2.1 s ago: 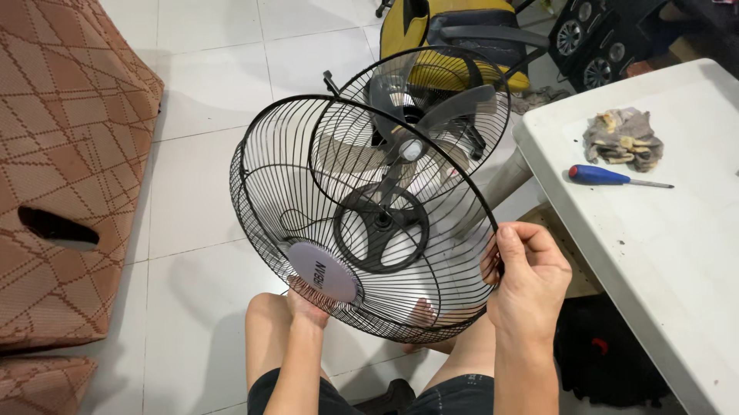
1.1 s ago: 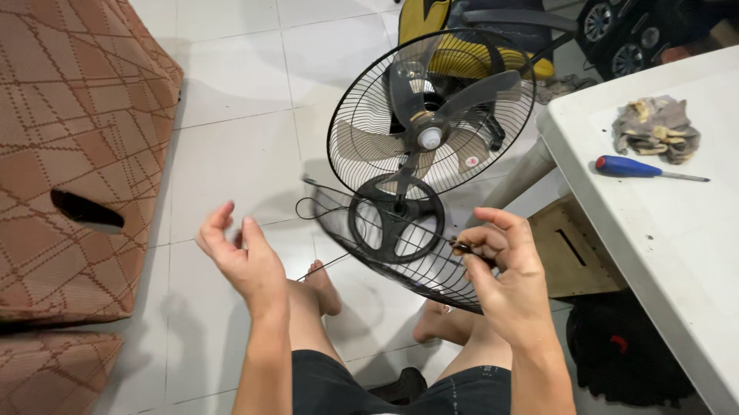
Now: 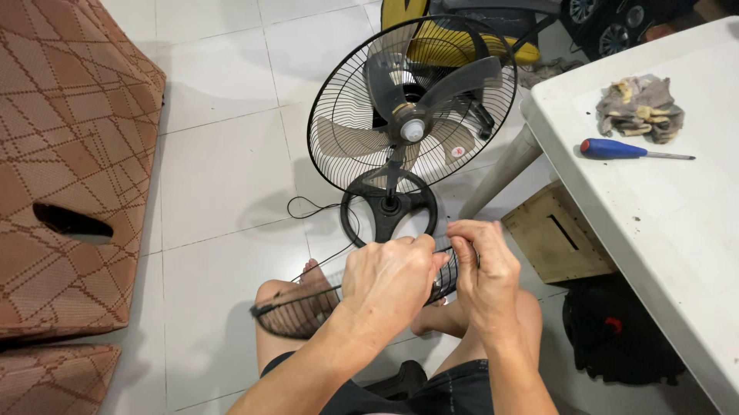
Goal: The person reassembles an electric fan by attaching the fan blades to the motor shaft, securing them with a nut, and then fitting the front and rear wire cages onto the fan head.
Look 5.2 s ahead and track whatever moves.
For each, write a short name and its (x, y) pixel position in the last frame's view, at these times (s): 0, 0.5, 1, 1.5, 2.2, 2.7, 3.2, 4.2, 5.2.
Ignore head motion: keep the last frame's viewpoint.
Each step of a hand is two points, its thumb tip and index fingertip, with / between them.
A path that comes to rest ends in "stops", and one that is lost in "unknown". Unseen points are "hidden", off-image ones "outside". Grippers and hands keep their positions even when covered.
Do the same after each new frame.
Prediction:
black wire front fan cage with URBAN badge: (352, 295) (365, 289) (372, 297) (363, 289) (377, 302) (379, 306) (374, 260) (383, 231) (388, 314)
left hand: (446, 256)/(423, 255) (434, 265)/(406, 270) (440, 273)/(416, 274) (440, 291)/(414, 287) (448, 305)/(425, 294) (442, 295)/(424, 290) (347, 183)/(339, 198) (224, 189)/(235, 206) (317, 207)/(305, 224)
right hand: (452, 232)/(454, 228) (444, 258)/(447, 261) (444, 262)/(456, 257) (444, 315)/(467, 288) (462, 329)/(490, 319) (456, 320)/(491, 318) (557, 242)/(505, 251) (538, 237)/(518, 244) (498, 308)/(525, 297)

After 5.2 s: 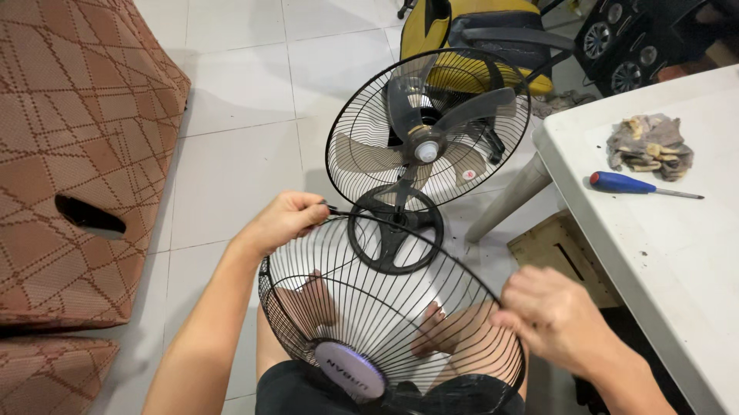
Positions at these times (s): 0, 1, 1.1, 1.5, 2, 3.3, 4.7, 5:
black wire front fan cage with URBAN badge: (387, 317) (400, 310) (404, 305) (382, 221) (368, 246) (468, 157) (450, 153) (444, 151)
left hand: (325, 212)/(313, 227) (357, 199)/(353, 211) (369, 196)/(362, 210) (421, 202)/(412, 205) (440, 219)/(423, 224) (359, 76)/(360, 78) (366, 79)/(364, 76) (365, 81)/(364, 80)
right hand: (492, 317)/(518, 308) (533, 312)/(545, 324) (539, 301)/(548, 312) (469, 233)/(480, 204) (444, 225)/(445, 223) (534, 234)/(523, 238) (494, 213)/(484, 207) (491, 213)/(479, 211)

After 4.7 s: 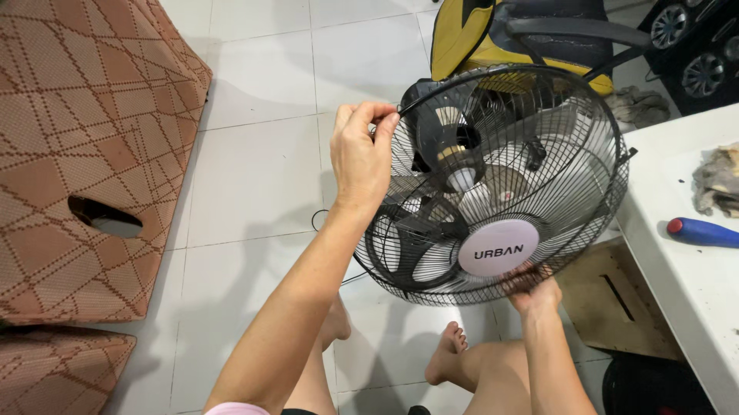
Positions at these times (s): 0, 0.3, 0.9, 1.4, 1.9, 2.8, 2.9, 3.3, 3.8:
black wire front fan cage with URBAN badge: (493, 194) (485, 186) (483, 172) (492, 180) (484, 170) (455, 164) (458, 165) (466, 164) (470, 164)
left hand: (391, 115)/(389, 111) (390, 116)/(389, 115) (387, 113)/(383, 114) (355, 228)/(343, 215) (343, 207)/(354, 206) (312, 181)/(323, 186) (314, 181)/(324, 186) (324, 184)/(327, 189) (340, 201)/(336, 198)
right hand: (539, 254)/(527, 247) (534, 248)/(519, 244) (625, 159)/(625, 158) (623, 154)/(582, 149) (597, 146)/(575, 141) (580, 177)/(575, 177) (580, 177)/(579, 177) (583, 174)/(587, 174) (582, 171)/(581, 165)

